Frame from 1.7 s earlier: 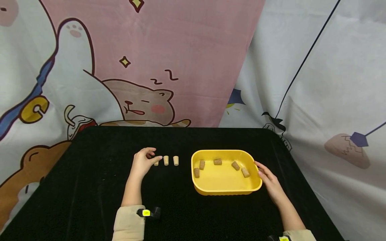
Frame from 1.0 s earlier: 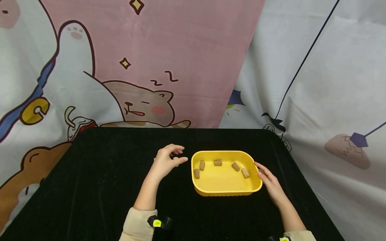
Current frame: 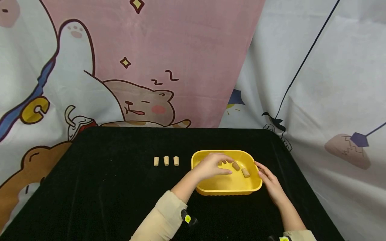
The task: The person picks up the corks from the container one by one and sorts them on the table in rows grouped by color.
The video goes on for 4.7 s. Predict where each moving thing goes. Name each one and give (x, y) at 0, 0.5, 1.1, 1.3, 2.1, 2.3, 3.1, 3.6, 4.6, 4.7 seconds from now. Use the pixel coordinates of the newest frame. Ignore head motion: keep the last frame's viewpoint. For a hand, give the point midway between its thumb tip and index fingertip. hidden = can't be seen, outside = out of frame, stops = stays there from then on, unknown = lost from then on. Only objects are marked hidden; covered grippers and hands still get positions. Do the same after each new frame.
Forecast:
light tan cork: (245, 173) (245, 173) (245, 173) (245, 173) (246, 174) (245, 174) (239, 171) (239, 161) (213, 145) (208, 145)
left hand: (237, 168) (247, 168) (251, 171) (252, 173) (252, 175) (251, 175) (246, 171) (247, 162) (219, 146) (214, 145)

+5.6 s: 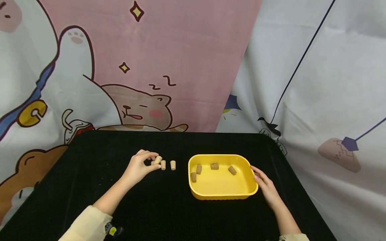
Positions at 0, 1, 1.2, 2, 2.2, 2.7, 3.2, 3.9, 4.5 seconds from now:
light tan cork: (157, 161) (141, 163) stops
left hand: (164, 162) (146, 164) (147, 165) (146, 164) (147, 160) (169, 160) (191, 165) (200, 171) (199, 175)

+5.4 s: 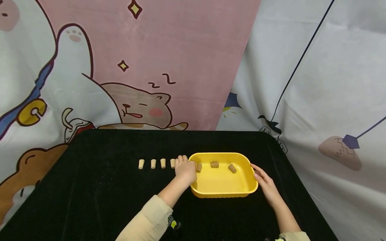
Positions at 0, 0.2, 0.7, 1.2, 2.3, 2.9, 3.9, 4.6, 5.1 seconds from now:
brown cork: (196, 170) (197, 168) (198, 165) (195, 161) (175, 170) (172, 175) (172, 177) (173, 181) (173, 181)
left hand: (198, 175) (200, 174) (204, 168) (201, 164) (179, 171) (175, 177) (176, 179) (186, 168) (197, 164)

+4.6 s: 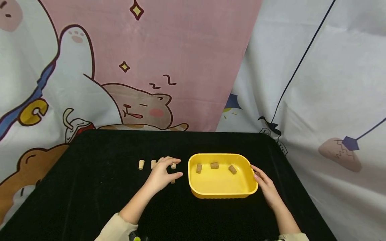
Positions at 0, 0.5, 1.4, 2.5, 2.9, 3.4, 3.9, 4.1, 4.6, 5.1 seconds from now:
brown cork: (199, 168) (199, 168) (199, 168) (202, 167) (203, 163) (199, 159) (194, 161) (192, 162) (179, 166) (166, 172)
left hand: (186, 168) (197, 165) (204, 167) (206, 169) (207, 166) (204, 160) (199, 162) (196, 164) (183, 168) (170, 174)

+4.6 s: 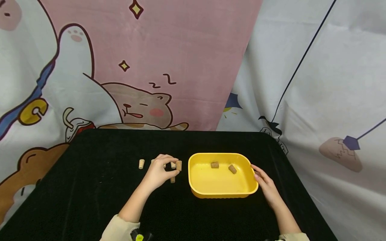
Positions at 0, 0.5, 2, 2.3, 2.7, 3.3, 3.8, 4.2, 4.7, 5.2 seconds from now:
brown cork: (179, 165) (166, 171) (163, 177) stops
left hand: (183, 167) (170, 173) (167, 179) (167, 177) (176, 171) (200, 164) (211, 162) (215, 161) (219, 164) (220, 166)

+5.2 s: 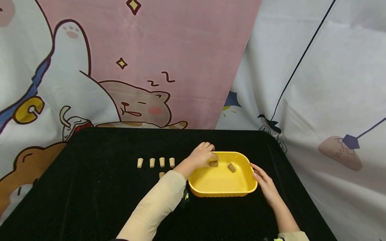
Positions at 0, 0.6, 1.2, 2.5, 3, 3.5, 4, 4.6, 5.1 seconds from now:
brown cork: (213, 163) (214, 163) (216, 156) (195, 159) (179, 162) (163, 164) (154, 170) (152, 174) (152, 176)
left hand: (220, 165) (220, 164) (221, 157) (200, 160) (183, 163) (167, 166) (157, 172) (155, 176) (156, 178)

